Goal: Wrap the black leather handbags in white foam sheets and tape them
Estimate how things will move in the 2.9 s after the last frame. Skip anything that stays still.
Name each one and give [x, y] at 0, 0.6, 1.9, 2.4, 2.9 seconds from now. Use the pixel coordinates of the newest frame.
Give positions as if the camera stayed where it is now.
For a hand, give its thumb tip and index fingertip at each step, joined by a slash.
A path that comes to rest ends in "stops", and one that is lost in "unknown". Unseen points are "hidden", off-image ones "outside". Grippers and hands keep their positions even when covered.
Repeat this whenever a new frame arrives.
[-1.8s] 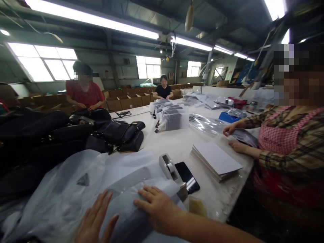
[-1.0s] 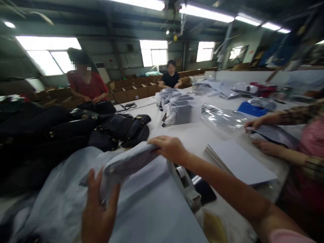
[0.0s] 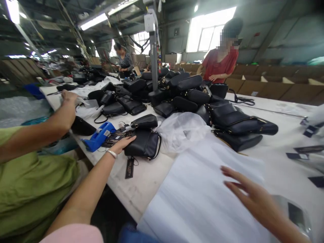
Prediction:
black leather handbag: [143, 144] [149, 155] [220, 214] [217, 210] [216, 202]
left hand: [138, 135]/[135, 137] [137, 157]/[139, 152] [194, 177]/[194, 167] [169, 173]/[166, 156] [165, 180]/[166, 168]
right hand: [222, 180]/[219, 168] [156, 158]/[157, 154] outside/[260, 227] [238, 232]/[258, 220] [240, 230]/[252, 214]

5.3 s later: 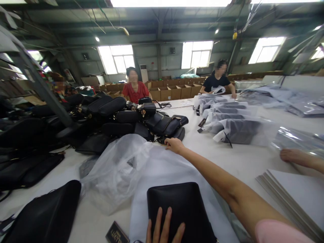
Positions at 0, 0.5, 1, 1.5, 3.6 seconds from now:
black leather handbag: hidden hidden [183, 222] outside [180, 233]
white foam sheet: [175, 196] [179, 195] [180, 198] [180, 202] [173, 227]
right hand: [165, 147]/[166, 144] [170, 144]/[169, 145] [173, 148]/[172, 148] [195, 222]/[182, 216] outside

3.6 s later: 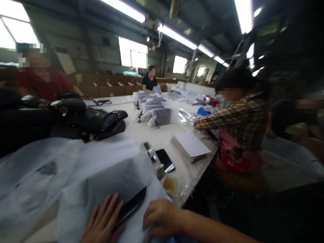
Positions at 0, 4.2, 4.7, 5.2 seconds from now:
right hand: [146, 236]/[144, 230] [157, 157]/[156, 161] [160, 158]/[159, 161] [162, 169]/[163, 173]

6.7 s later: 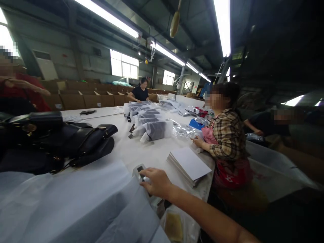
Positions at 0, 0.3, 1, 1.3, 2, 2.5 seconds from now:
strip of clear tape: hidden hidden [158, 196] [163, 217] [149, 227] outside
right hand: [140, 186]/[140, 177] [160, 195]/[159, 193] [164, 202]/[160, 205] [165, 213]/[162, 220] [152, 231]/[150, 232] outside

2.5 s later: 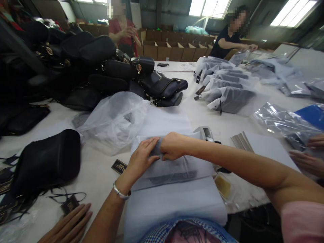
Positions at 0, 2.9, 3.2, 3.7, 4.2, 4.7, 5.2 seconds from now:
black leather handbag: [167, 164] [237, 111] [241, 112] stops
black leather handbag: [48, 161] [48, 161] [48, 161] [31, 170] [41, 165] [55, 155] [77, 173]
white foam sheet: [167, 162] [231, 110] [238, 112] stops
right hand: [163, 159]/[167, 156] [255, 109]/[264, 101] [245, 110]/[248, 102] unknown

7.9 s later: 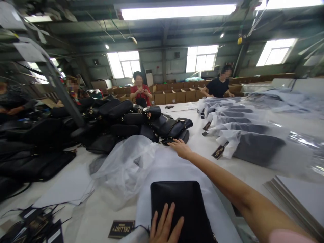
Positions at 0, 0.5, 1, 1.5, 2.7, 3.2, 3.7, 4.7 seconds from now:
black leather handbag: [180, 211] [179, 209] [183, 230] [183, 233] [183, 223] [179, 216] outside [179, 212]
white foam sheet: [177, 189] [177, 187] [185, 210] [185, 204] outside [181, 231] outside [180, 209]
left hand: [174, 229]/[183, 217] [172, 226]/[182, 216] [158, 199]/[171, 180] [152, 214]/[159, 218] outside/[185, 240] outside/[184, 241] outside outside
right hand: [177, 149]/[168, 144] [175, 147]/[172, 144] [193, 194]/[179, 187] [204, 226]/[189, 212] outside outside outside outside/[201, 241]

